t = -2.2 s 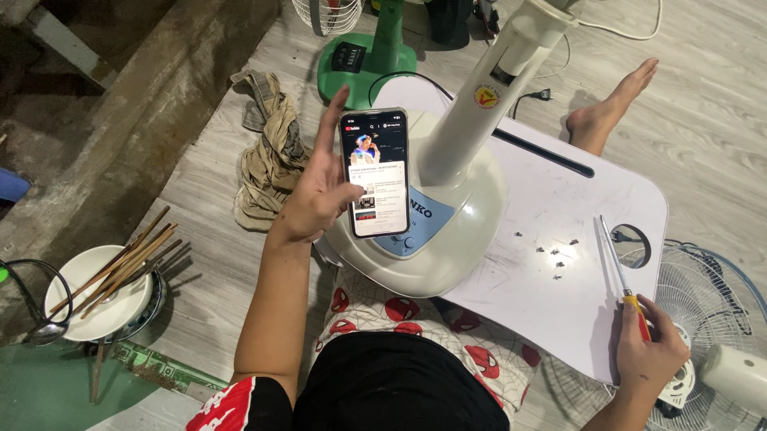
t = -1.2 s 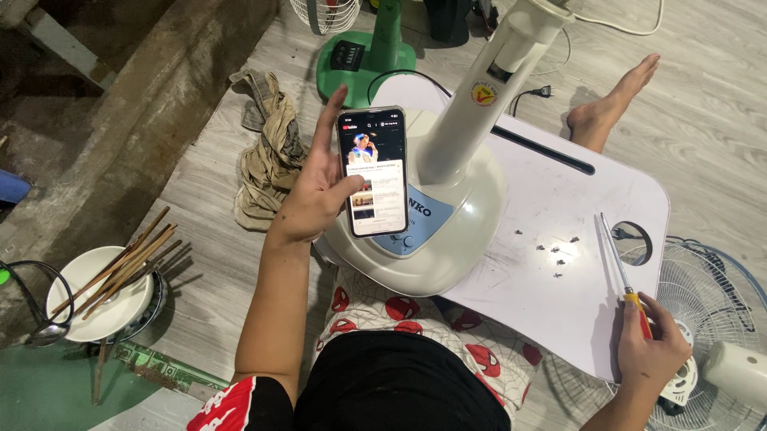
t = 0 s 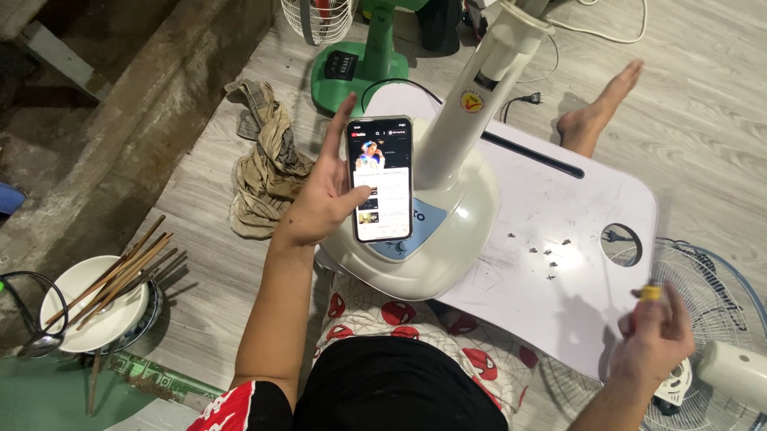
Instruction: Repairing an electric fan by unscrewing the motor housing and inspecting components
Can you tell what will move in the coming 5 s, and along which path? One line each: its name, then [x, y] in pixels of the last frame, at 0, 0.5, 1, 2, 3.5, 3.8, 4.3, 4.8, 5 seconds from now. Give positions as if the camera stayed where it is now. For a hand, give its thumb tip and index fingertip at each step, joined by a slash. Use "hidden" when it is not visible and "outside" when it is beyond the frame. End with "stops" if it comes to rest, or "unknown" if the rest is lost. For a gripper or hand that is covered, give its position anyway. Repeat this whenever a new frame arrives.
screwdriver with red and yellow handle: [653, 280] [593, 209] [607, 179] [621, 174] [614, 167] [623, 170] [601, 169] [605, 174] [614, 176]
left hand: [368, 198]/[353, 95] [366, 202]/[348, 94] [370, 190]/[355, 82] [361, 198]/[338, 84] [377, 163]/[374, 161] [384, 171]/[374, 177] [320, 118]/[320, 100] [502, 104]/[471, 48] [506, 107]/[472, 59]
right hand: [651, 296]/[670, 278] [600, 237]/[618, 209] [612, 207]/[637, 178] [629, 199]/[651, 178] [655, 200]/[659, 193] [663, 204]/[667, 193] [635, 202]/[642, 175] [648, 208]/[650, 178] [641, 214]/[656, 182]

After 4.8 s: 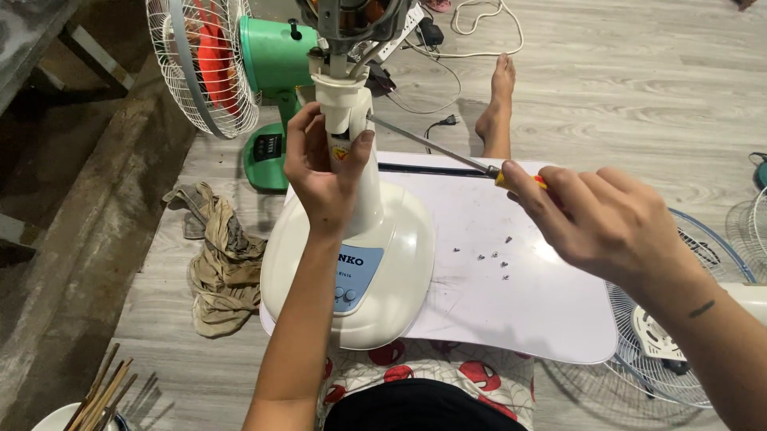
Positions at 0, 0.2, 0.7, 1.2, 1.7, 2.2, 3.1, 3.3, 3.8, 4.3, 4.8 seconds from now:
right hand: [526, 185]/[514, 161] [518, 193]/[511, 164] [530, 183]/[532, 160] [518, 209]/[534, 156] [515, 213]/[527, 150] [523, 182]/[509, 153] [541, 182]/[511, 176] [532, 182]/[534, 153] [523, 211]/[538, 154] [520, 201]/[513, 157] [513, 195]/[493, 171]

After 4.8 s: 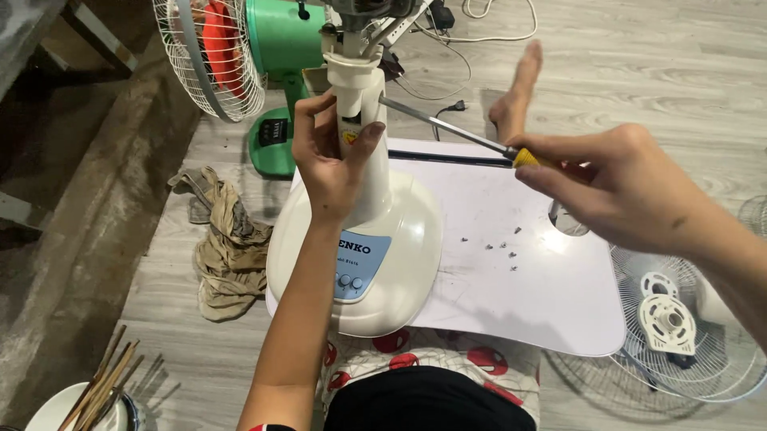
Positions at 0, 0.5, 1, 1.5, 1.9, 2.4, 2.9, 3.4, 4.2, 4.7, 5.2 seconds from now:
screwdriver with red and yellow handle: [496, 147] [498, 148] [546, 225] [538, 229] [536, 236] stops
white Senko fan body: [368, 187] [368, 187] [370, 181] [371, 176] [362, 173] [358, 177] [352, 177] [354, 180] [358, 189] [359, 194] [364, 196]
left hand: [381, 131]/[340, 98] [344, 133]/[320, 55] [388, 120]/[405, 60] [375, 110]/[401, 49] [377, 104]/[394, 60] [378, 114]/[404, 79] [378, 136]/[398, 73] [395, 135]/[377, 88] [400, 122]/[350, 79] [379, 138]/[388, 77] [356, 129]/[324, 83]
right hand: [527, 185]/[507, 160] [519, 171]/[516, 131] [549, 241]/[551, 225] [542, 245]/[545, 232] [462, 92]/outside unknown

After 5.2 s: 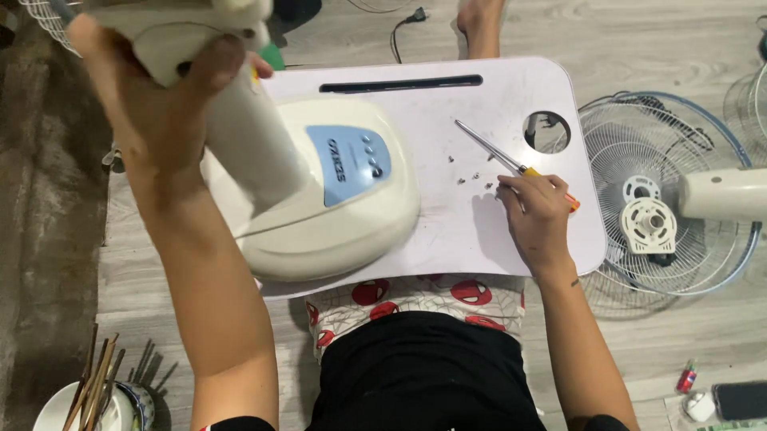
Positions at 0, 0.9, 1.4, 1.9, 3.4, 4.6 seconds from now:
white Senko fan body: [261, 150] [278, 155] [270, 155] [267, 156] [246, 157] [242, 153]
small metal screw: hidden [503, 195] [502, 184] [485, 181] [369, 123] [225, 17]
left hand: [237, 57]/outside [222, 25]/[162, 0] [204, 62]/outside [217, 56]/outside [213, 60]/[209, 15] [219, 72]/[207, 30]
right hand: [499, 193]/[501, 180] [498, 197]/[515, 190] [504, 193]/[511, 183] [490, 187]/[490, 177] [383, 139]/[373, 121] [231, 35]/[227, 24]

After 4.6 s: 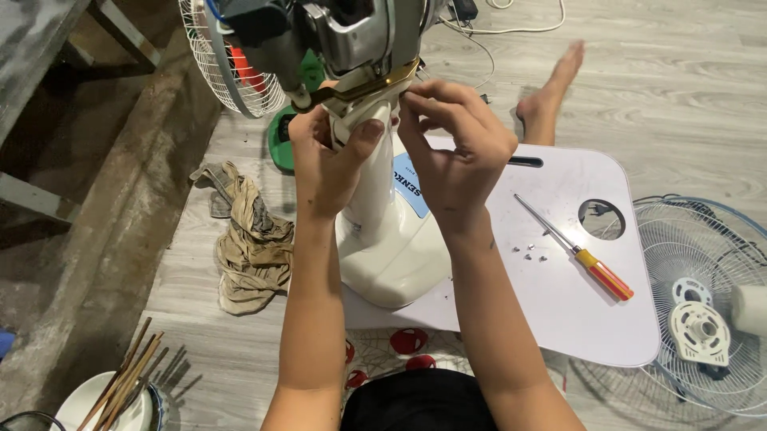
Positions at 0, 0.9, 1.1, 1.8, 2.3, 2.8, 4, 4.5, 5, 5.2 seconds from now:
screwdriver with red and yellow handle: [572, 247] [572, 247] [572, 247] [610, 240] [526, 193] [527, 190] [535, 189] [544, 195] [546, 189] [536, 199]
white Senko fan body: [373, 192] [378, 201] [385, 199] [405, 202] [390, 201] [387, 203] [389, 207] [391, 207] [387, 208] [389, 215]
small metal screw: [401, 93] hidden hidden [397, 100] [397, 100] [398, 102] [405, 104] [419, 112] [410, 110] [409, 112]
left hand: [379, 129]/[373, 98] [404, 107]/[370, 86] [401, 104]/[366, 86] [404, 108]/[367, 91] [398, 110]/[363, 88] [400, 112]/[363, 87] [401, 111]/[364, 92] [395, 113]/[365, 98] [392, 114]/[358, 97] [400, 114]/[364, 96]
right hand: [401, 105]/[405, 99] [459, 133]/[453, 128] [566, 205]/[571, 190] [616, 265]/[626, 246] [543, 216]/[545, 196] [542, 212]/[539, 193] [582, 232]/[595, 202] [587, 228]/[603, 207] [595, 219]/[604, 206] [564, 243]/[590, 216]

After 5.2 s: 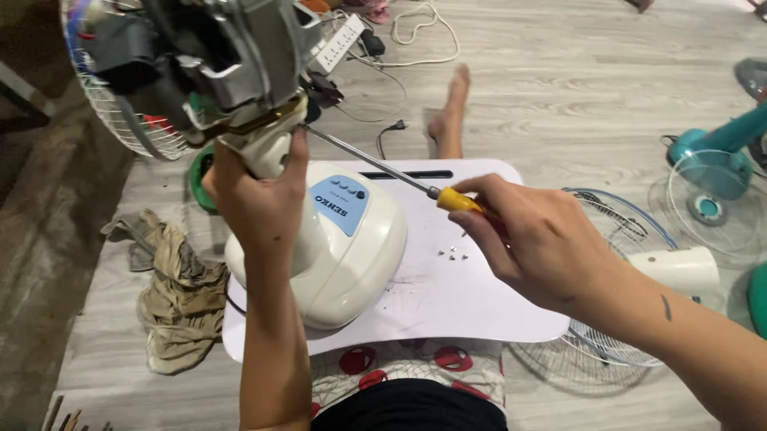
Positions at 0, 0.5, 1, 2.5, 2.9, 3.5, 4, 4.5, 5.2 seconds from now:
screwdriver with red and yellow handle: [425, 189] [431, 174] [426, 174] [430, 173] [435, 161] [426, 174] [431, 171] [433, 161] [429, 170]
right hand: [454, 224]/[470, 197] [471, 209]/[463, 180] [467, 198]/[452, 180] [466, 198]/[460, 190] [466, 181]/[457, 151] [459, 197]/[456, 163] [471, 192]/[459, 161] [474, 194]/[475, 171] [463, 196]/[471, 179]

